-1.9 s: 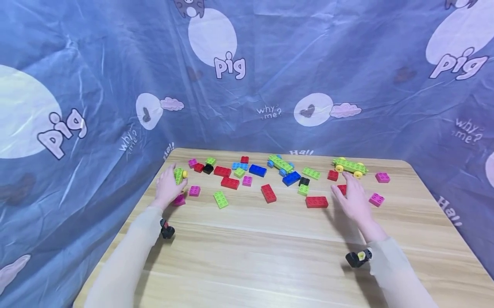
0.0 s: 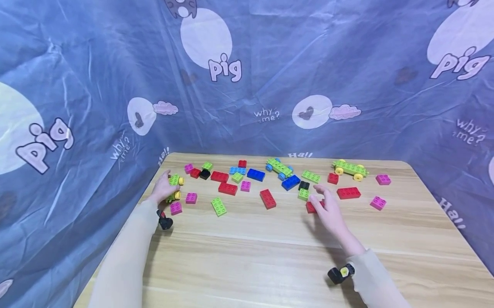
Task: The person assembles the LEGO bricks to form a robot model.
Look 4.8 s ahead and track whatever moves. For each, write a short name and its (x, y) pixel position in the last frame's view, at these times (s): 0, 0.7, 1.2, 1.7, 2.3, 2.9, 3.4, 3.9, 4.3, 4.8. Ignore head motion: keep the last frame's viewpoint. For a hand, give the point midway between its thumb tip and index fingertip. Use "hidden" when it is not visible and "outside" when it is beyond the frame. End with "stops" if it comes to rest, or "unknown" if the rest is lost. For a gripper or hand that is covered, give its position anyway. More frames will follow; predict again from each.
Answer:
green car base with yellow wheels: (174, 187) (173, 186) (179, 179) (199, 174) (232, 181) (255, 202) (262, 219) (265, 231) (264, 236) (265, 237)
left hand: (176, 179) (177, 180) (184, 172) (204, 166) (240, 173) (265, 194) (270, 210) (275, 223) (275, 228) (274, 229)
right hand: (319, 192) (318, 192) (317, 193) (310, 191) (291, 195) (274, 211) (275, 223) (275, 231) (274, 236) (273, 238)

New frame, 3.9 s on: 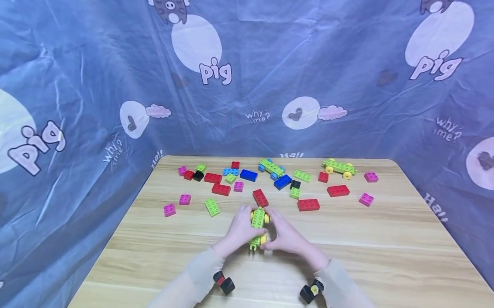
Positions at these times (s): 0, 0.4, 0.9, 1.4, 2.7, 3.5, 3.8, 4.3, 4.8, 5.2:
left hand: (267, 221) (267, 226) (266, 227) (260, 234) (259, 238) (243, 198) (243, 190) stops

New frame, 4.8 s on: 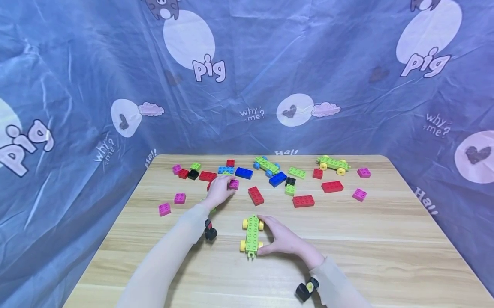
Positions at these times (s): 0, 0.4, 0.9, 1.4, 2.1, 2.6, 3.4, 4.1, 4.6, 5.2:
pink square brick: (234, 184) (234, 184) (235, 186) (234, 187) (237, 188) (243, 192) (251, 214) (253, 224) stops
left hand: (240, 185) (240, 186) (241, 187) (241, 188) (243, 189) (250, 192) (259, 215) (260, 226) stops

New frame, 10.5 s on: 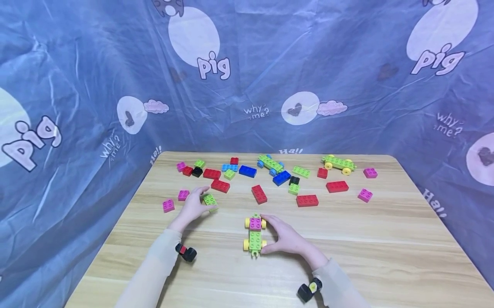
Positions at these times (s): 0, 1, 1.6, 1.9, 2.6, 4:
flat lime green rectangular brick: (210, 201) (212, 202) (222, 199) (232, 200) (251, 216) (255, 223)
left hand: (216, 198) (216, 203) (228, 200) (238, 203) (257, 218) (262, 225)

